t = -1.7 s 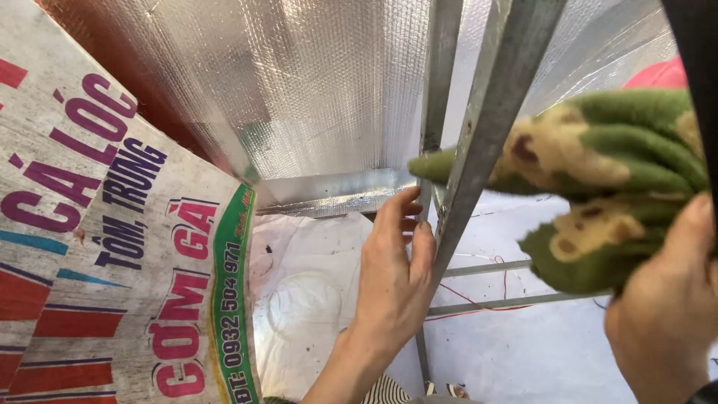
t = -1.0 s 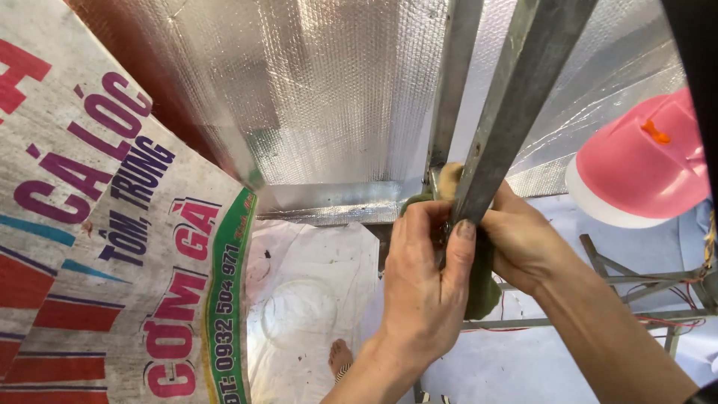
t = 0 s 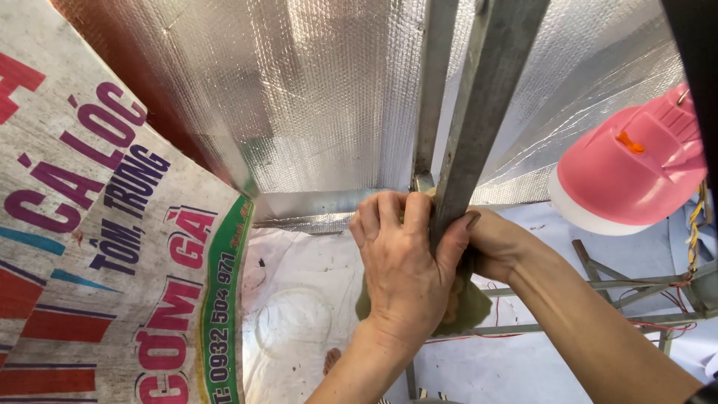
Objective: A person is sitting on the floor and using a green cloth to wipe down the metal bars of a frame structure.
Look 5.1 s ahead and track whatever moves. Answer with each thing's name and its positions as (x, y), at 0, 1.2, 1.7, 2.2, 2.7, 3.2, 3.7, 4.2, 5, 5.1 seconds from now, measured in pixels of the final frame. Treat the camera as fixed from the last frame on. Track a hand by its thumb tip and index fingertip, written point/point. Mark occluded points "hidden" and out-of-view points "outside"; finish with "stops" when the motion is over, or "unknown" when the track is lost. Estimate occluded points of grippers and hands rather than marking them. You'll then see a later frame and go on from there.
green patterned cloth: (454, 286) (444, 313) (440, 318) (448, 290) (437, 310) (440, 327) (443, 344) (367, 297) (370, 288) (364, 300)
left hand: (474, 218)/(438, 207) (475, 220)/(441, 211) (471, 220)/(437, 207) (464, 218)/(435, 198) (465, 219)/(432, 208) (470, 219)/(439, 210) (486, 228)/(454, 229) (486, 226)/(453, 231) (496, 227)/(462, 231) (494, 229)/(464, 231)
right hand: (446, 208)/(434, 193) (441, 211)/(419, 208) (437, 201)/(412, 205) (423, 187)/(399, 196) (445, 223)/(411, 222) (420, 250)/(422, 222) (387, 247)/(387, 223) (403, 238)/(402, 223) (423, 252)/(421, 238) (423, 254)/(421, 240)

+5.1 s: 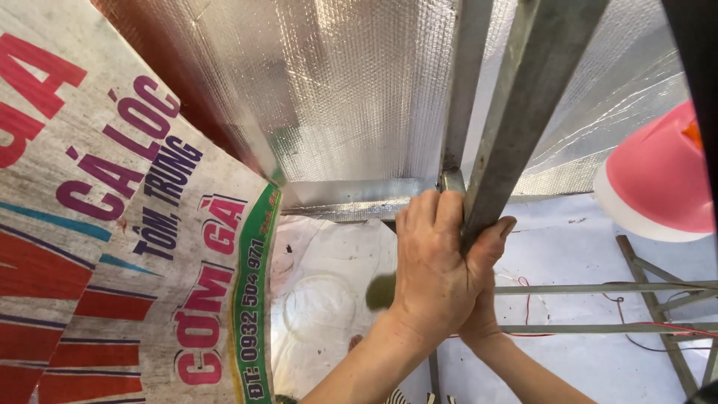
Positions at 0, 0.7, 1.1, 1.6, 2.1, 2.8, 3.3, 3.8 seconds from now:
green patterned cloth: (384, 292) (403, 297) (426, 308) (457, 323) (516, 343) (551, 339) (554, 330) (547, 337)
left hand: (512, 226)/(479, 227) (489, 261)/(479, 257) (483, 254)/(462, 238) (513, 255)/(493, 258) (639, 307)/(606, 309) (697, 347)/(679, 355) (708, 347)/(684, 353) (665, 333)/(645, 341)
right hand: (447, 248)/(445, 233) (468, 262)/(465, 248) (474, 266)/(471, 252) (464, 269)/(462, 254) (526, 302)/(524, 286) (571, 334)/(557, 332) (577, 326)/(568, 327) (584, 327)/(567, 326)

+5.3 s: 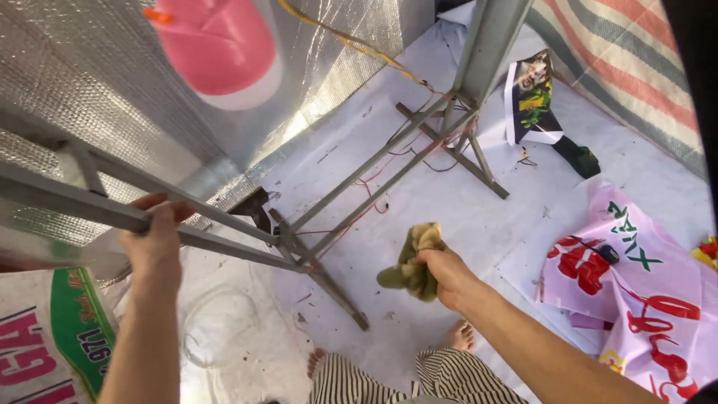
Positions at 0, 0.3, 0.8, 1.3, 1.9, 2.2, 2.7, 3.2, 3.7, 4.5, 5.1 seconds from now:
green patterned cloth: (415, 263) (425, 247) (422, 197) (415, 168) (375, 203) (377, 208) (417, 187) (400, 200) (383, 214) (365, 226) (402, 200)
left hand: (166, 211)/(161, 196) (157, 221)/(161, 202) (404, 234)/(363, 193) (419, 188)/(407, 164) (362, 215)/(350, 214) (361, 220)/(358, 223) (355, 230)/(355, 231) (355, 234)/(354, 233) (355, 235)/(348, 230) stops
right hand: (421, 260)/(410, 248) (420, 237)/(420, 234) (429, 199)/(411, 187) (430, 154)/(429, 162) (384, 210)/(374, 193) (381, 221)/(372, 207) (424, 195)/(414, 186) (406, 214)/(395, 199) (389, 230)/(376, 214) (367, 242)/(356, 232) (402, 216)/(394, 198)

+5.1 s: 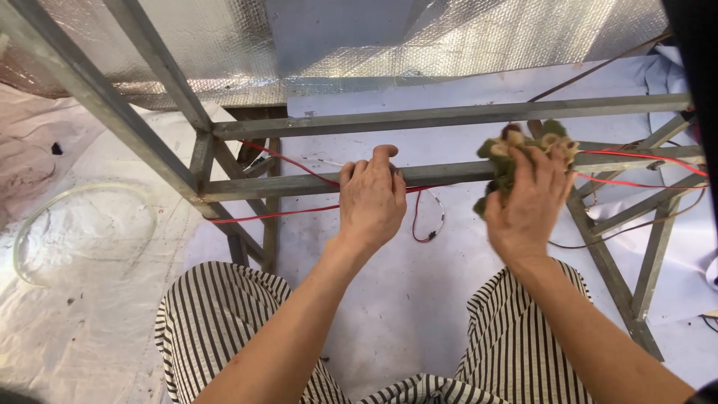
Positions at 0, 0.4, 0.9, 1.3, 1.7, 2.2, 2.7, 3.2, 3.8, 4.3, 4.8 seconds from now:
green patterned cloth: (522, 163) (387, 164) (285, 171) (249, 172) (242, 174) (273, 177) (319, 177) (255, 178) (268, 191) (217, 132) (219, 127)
left hand: (396, 177)/(393, 154) (224, 145)/(165, 130) (164, 134)/(156, 130) (158, 138)/(152, 138) (152, 139)/(150, 141) (155, 139)/(151, 143) (156, 138)/(154, 142) (159, 138)/(154, 140) (158, 138)/(154, 141) (168, 142)/(146, 132) (162, 143)/(147, 131)
right hand: (495, 194)/(509, 150) (373, 217)/(372, 160) (287, 234)/(255, 181) (264, 234)/(226, 192) (240, 229)/(208, 186) (274, 226)/(243, 182) (319, 228)/(296, 182) (245, 235)/(217, 186) (281, 197)/(256, 170) (219, 178)/(201, 165) (219, 177)/(205, 164)

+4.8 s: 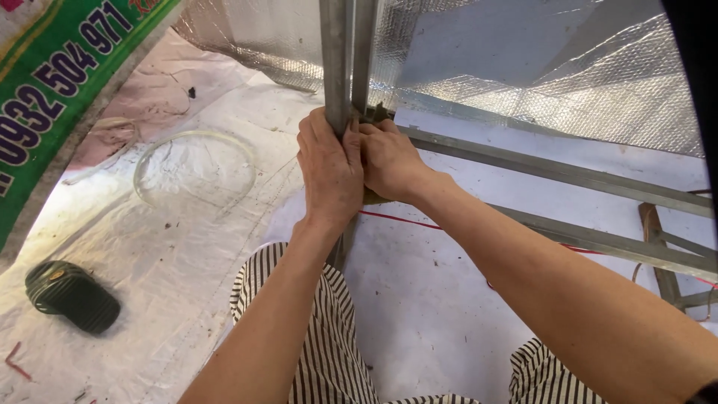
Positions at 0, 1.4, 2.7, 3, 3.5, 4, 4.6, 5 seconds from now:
green patterned cloth: (376, 121) (371, 128) (416, 186) (522, 180) (468, 198) (562, 225) (611, 238) (566, 223)
left hand: (352, 124)/(337, 109) (355, 122)/(344, 114) (358, 123)/(345, 132) (357, 123)/(344, 130) (355, 123)/(344, 130) (351, 123)/(339, 127) (348, 121)/(337, 126) (343, 125)/(334, 120)
right hand: (359, 165)/(348, 149) (363, 162)/(356, 133) (435, 221)/(417, 203) (549, 215)/(539, 173) (459, 222)/(454, 193) (565, 235)/(563, 220) (616, 251)/(613, 229) (558, 239)/(559, 218)

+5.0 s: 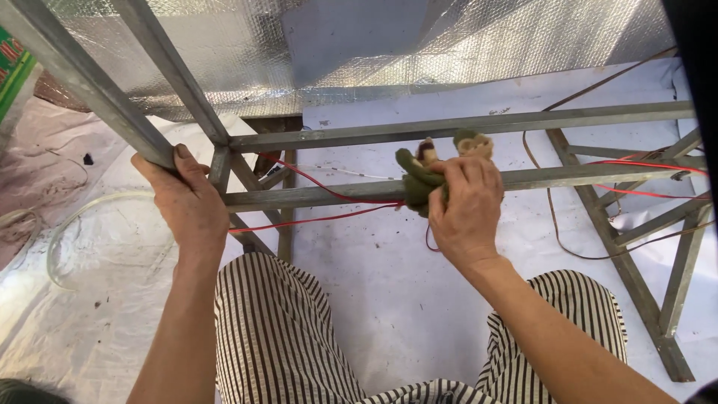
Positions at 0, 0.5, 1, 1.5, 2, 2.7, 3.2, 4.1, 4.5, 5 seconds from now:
green patterned cloth: (441, 171) (550, 166) (549, 165) (536, 167) (482, 172) (568, 165) (465, 171) (453, 173) (556, 166) (493, 169)
left hand: (181, 151)/(170, 150) (279, 162)/(233, 140) (438, 188)/(407, 191) (435, 204)/(406, 191) (426, 206)/(405, 191) (415, 206)/(404, 190) (407, 206)/(402, 189) stops
right hand: (439, 188)/(433, 168) (563, 172)/(556, 152) (545, 177)/(542, 163) (532, 198)/(526, 166) (486, 202)/(474, 173) (556, 196)/(555, 163) (450, 207)/(444, 176) (441, 211)/(433, 176) (533, 210)/(541, 168) (466, 209)/(468, 175)

